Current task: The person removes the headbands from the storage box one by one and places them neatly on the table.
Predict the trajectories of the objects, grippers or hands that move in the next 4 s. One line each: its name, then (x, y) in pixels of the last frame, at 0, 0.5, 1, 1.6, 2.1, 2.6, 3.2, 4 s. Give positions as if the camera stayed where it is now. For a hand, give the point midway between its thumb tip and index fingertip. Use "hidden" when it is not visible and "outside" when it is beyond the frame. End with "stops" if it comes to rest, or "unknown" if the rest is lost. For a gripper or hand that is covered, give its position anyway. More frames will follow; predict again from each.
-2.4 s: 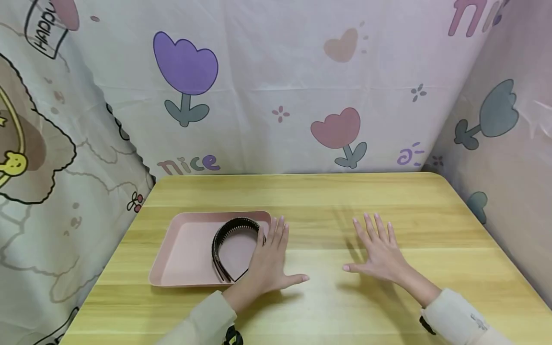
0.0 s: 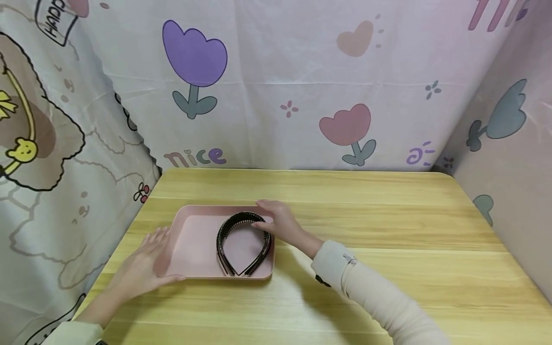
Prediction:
black toothed headband: (244, 241) (244, 241) (243, 240) (243, 240) (243, 240) (246, 236) (262, 229) (289, 216)
right hand: (247, 215) (241, 213) (240, 216) (243, 216) (243, 215) (246, 211) (263, 206) (288, 194)

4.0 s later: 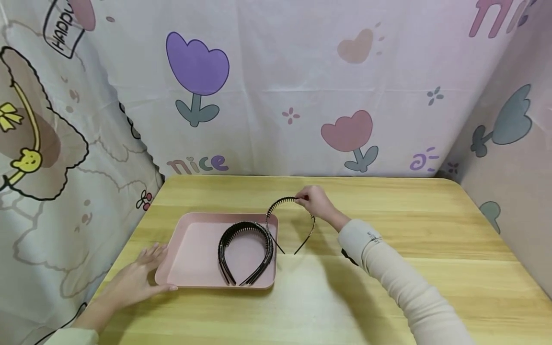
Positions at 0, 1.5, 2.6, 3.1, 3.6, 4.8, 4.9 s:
black toothed headband: (291, 223) (303, 220) stops
right hand: (289, 201) (303, 201) (301, 199) (295, 196) (283, 201) (252, 226) (250, 228)

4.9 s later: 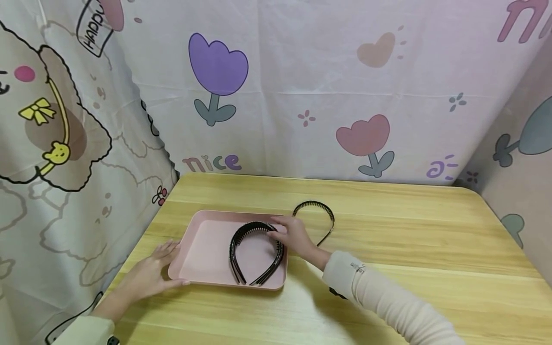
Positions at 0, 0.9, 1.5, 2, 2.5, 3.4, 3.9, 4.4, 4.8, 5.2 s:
black toothed headband: (256, 251) (256, 250) (256, 248) (261, 246) (288, 238) (326, 235) (340, 230) (356, 227) (361, 226) (360, 225)
right hand: (262, 228) (258, 228) (257, 224) (266, 221) (292, 214) (331, 213) (346, 208) (361, 206) stops

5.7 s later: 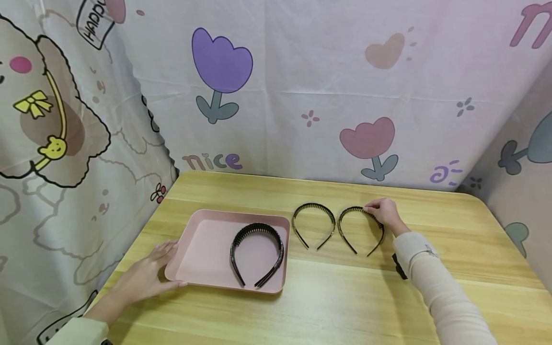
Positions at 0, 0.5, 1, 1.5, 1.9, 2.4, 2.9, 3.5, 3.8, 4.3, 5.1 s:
right hand: (362, 209) (363, 204) (357, 204) (337, 210) (324, 213) (303, 219) (278, 225) (264, 232) (262, 233) (262, 230) (269, 222)

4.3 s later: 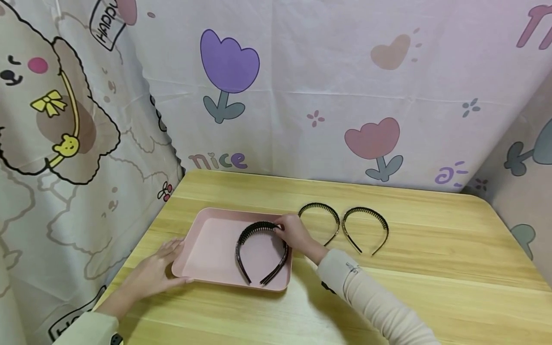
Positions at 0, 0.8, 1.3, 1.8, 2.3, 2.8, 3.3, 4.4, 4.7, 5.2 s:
black toothed headband: (262, 251) (266, 244) (288, 242) (309, 240) (326, 240) (344, 242) (365, 242) (404, 239) (411, 239) (418, 239)
right hand: (267, 229) (274, 221) (294, 219) (314, 220) (332, 219) (352, 221) (372, 222) (411, 222) (419, 222) (426, 223)

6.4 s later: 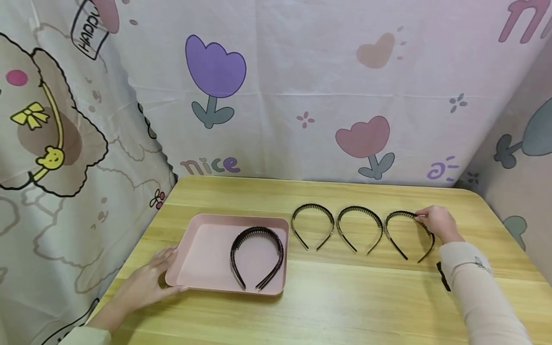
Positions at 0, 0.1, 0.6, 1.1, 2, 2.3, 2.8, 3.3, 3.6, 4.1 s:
right hand: (415, 219) (415, 218) (410, 209) (394, 209) (368, 216) (362, 218) (340, 219) (320, 221) (310, 224) (280, 228)

